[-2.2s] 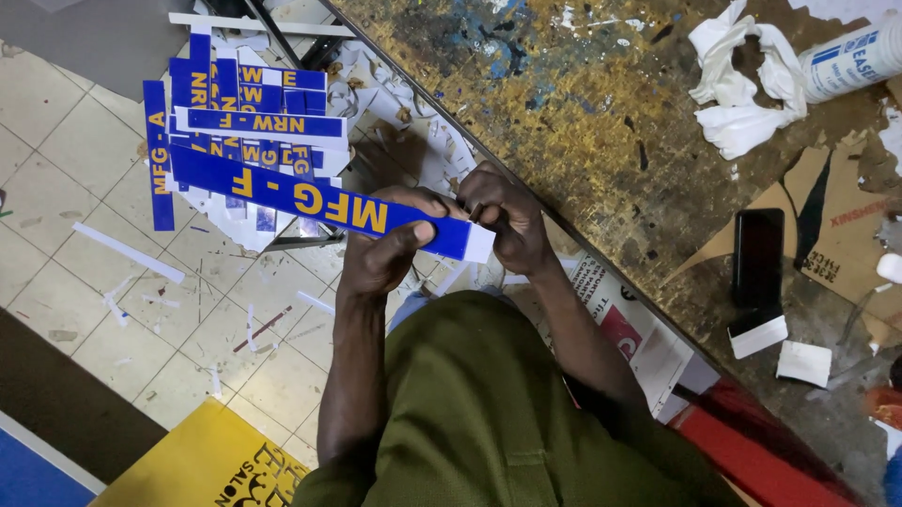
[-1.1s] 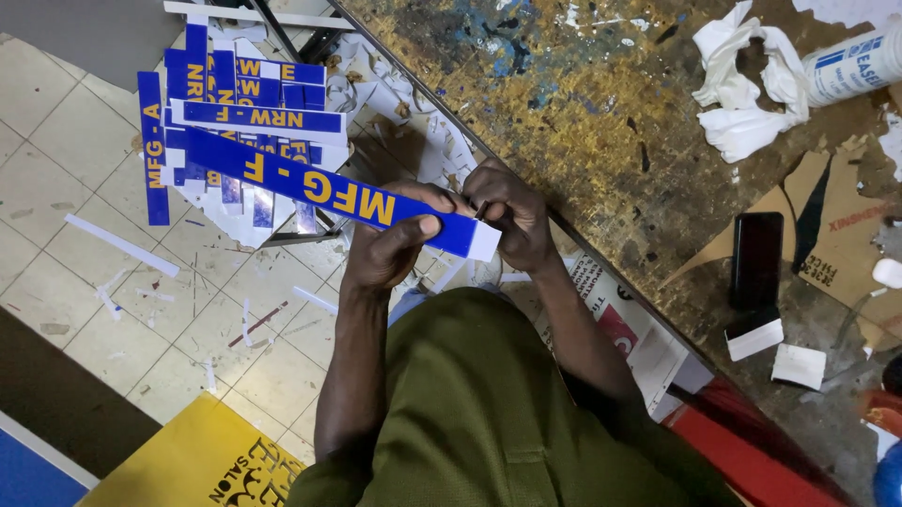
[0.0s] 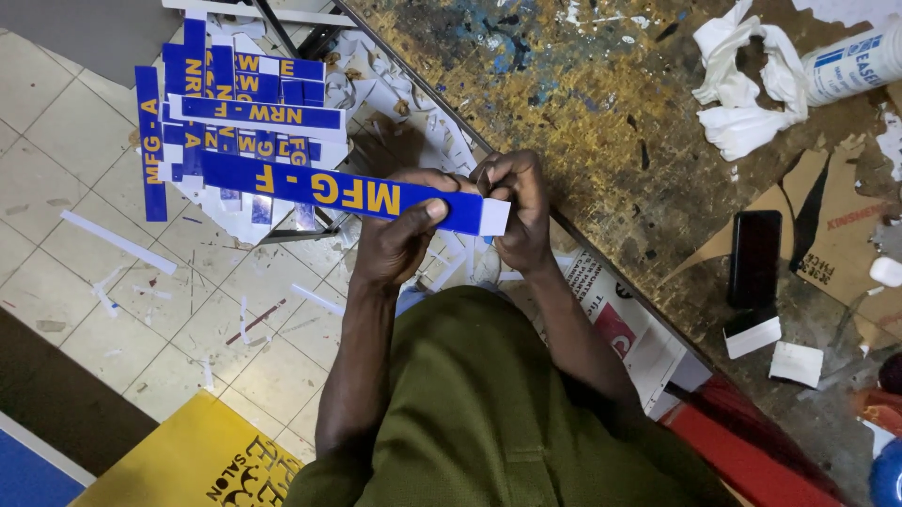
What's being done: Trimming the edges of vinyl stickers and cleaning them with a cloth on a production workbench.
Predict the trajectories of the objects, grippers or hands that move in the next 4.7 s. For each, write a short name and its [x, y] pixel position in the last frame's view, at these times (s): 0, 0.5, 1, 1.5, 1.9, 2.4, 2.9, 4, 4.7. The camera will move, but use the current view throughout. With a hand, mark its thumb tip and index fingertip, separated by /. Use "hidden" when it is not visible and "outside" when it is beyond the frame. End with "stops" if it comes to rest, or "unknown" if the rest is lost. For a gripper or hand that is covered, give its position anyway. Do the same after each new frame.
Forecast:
blue MFG - F sticker strip: [350, 193] [349, 194] [350, 191] [346, 187] [359, 180] [334, 187] [298, 192] [457, 185] [515, 193]
blue utility knife: [486, 225] [487, 226] [485, 215] [485, 219] [488, 233] [513, 221] [500, 186] [644, 202] [658, 199]
left hand: [445, 207]/[453, 182] [443, 198]/[450, 172] [441, 187]/[446, 162] [435, 176]/[440, 151] [444, 161]/[449, 140] [420, 138]/[431, 118] [343, 156]/[400, 133] [523, 182]/[553, 182] [572, 178]/[592, 147]
right hand: [506, 200]/[498, 180] [502, 186]/[504, 175] [506, 179]/[513, 178] [499, 190]/[497, 190] [503, 206]/[502, 205] [479, 213]/[490, 167] [489, 138]/[485, 145] [612, 192]/[663, 154] [619, 198]/[592, 200]

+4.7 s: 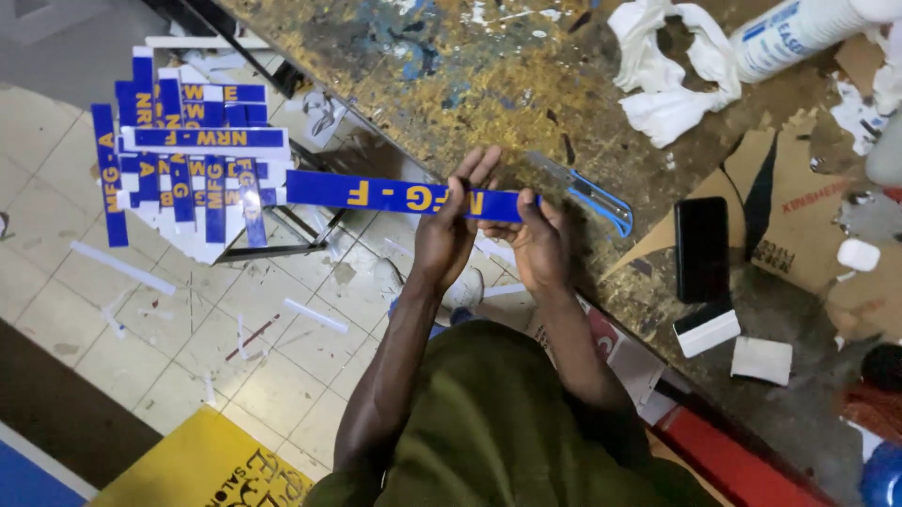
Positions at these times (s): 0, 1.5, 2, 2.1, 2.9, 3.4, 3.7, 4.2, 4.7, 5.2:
blue MFG - F sticker strip: [411, 197] [232, 151] [296, 171] [296, 172] [300, 190] [294, 188] [317, 176] [373, 182] [367, 167] [359, 51]
left hand: [452, 178]/[480, 145] [316, 172]/[329, 134] [233, 157]/[248, 165] [212, 150]/[229, 162] [196, 183]/[208, 145] [173, 170]/[215, 137] [183, 175]/[207, 136] [258, 178]/[283, 149] [246, 166]/[268, 133] [242, 17]/[277, 9]
right hand: [525, 194]/[503, 198] [359, 158]/[345, 155] [408, 175]/[402, 174] [409, 178]/[403, 177] [406, 194]/[397, 196] [418, 179]/[437, 154] [356, 202]/[360, 180] [441, 177]/[442, 150] [548, 157]/[548, 127] [481, 90]/[485, 80]

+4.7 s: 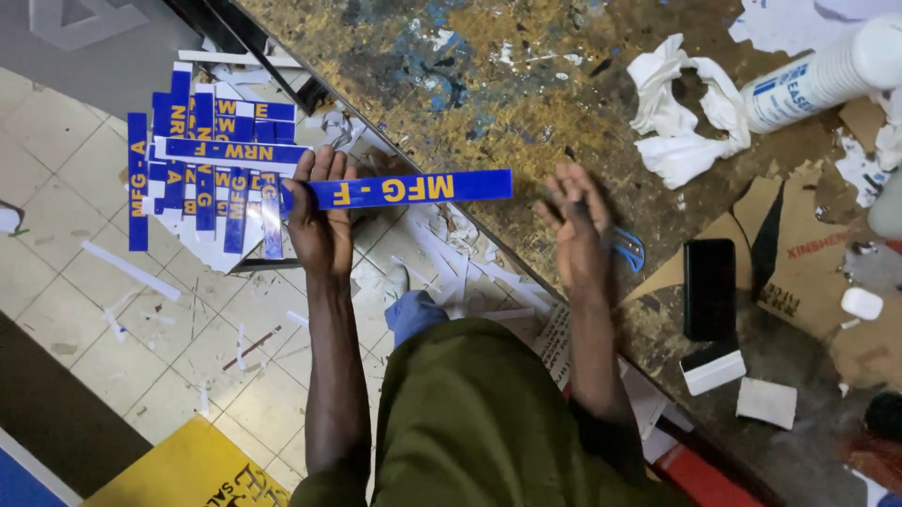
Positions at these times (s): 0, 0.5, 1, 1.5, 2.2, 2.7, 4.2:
blue MFG - F sticker strip: [399, 190] [407, 99] [443, 99] [428, 69] [468, 90] [471, 91] [476, 99]
left hand: [286, 182]/[308, 153] [295, 46]/[326, 40] [363, 89]/[388, 68] [429, 87]/[424, 88] [373, 26]/[365, 16] [447, 110]/[457, 63] [475, 179]/[503, 174]
right hand: [572, 191]/[572, 163] [509, 125]/[513, 115] [531, 70]/[542, 61] outside [516, 112]/[521, 102] [446, 114]/[475, 74] [562, 208]/[564, 188]

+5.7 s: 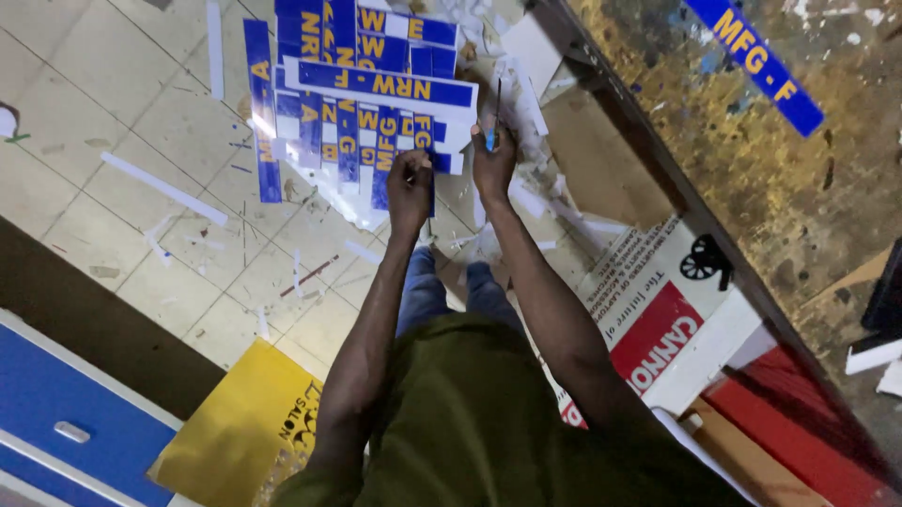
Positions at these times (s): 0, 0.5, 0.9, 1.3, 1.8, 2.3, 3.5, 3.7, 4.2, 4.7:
blue utility knife: [493, 130] [493, 121] [517, 207] [609, 238] [751, 297] [755, 286] [873, 319] [807, 298] [775, 310] [763, 352]
blue NRW - F sticker strip with white border: [381, 83] [389, 99] [412, 132] [557, 248] [686, 372] [685, 361] [732, 332] [717, 315] [715, 289] [680, 234]
left hand: [425, 160]/[424, 152] [398, 125]/[396, 128] [396, 112]/[408, 119] [562, 218]/[572, 220] [721, 338]/[711, 318] [731, 324]/[721, 301] [775, 273]/[765, 259] [760, 254]/[747, 244] [752, 227]/[734, 221] [704, 177]/[689, 181]
right hand: [474, 124]/[481, 121] [461, 112]/[474, 98] [499, 206]/[499, 186] [609, 223]/[591, 212] [732, 272]/[713, 264] [764, 271]/[725, 223] [865, 296]/[774, 286] [809, 280]/[736, 272] [763, 292]/[721, 280] [742, 325]/[704, 320]

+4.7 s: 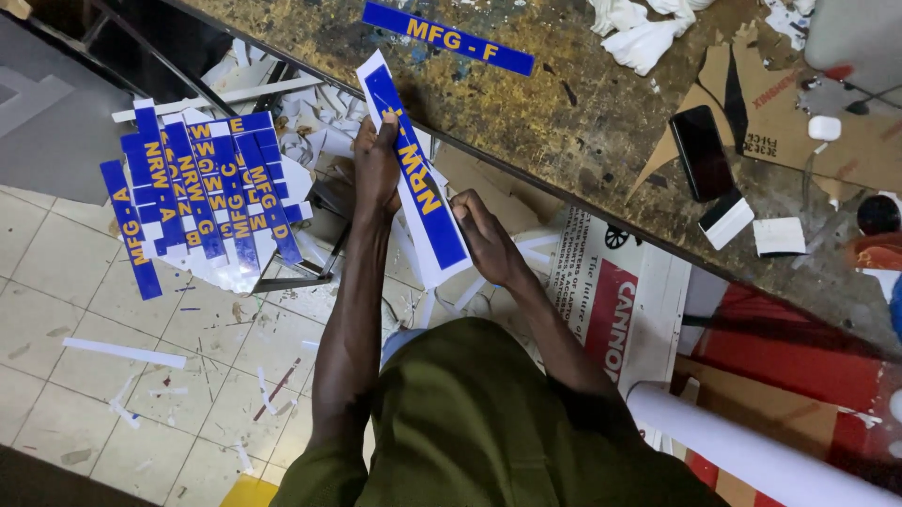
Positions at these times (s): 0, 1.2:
blue utility knife: [458, 214] [464, 270]
blue NRW - F sticker strip with white border: [413, 169] [379, 178]
left hand: [388, 116]/[390, 126] [349, 135]/[357, 141]
right hand: [457, 207]/[446, 222] [455, 246]/[453, 262]

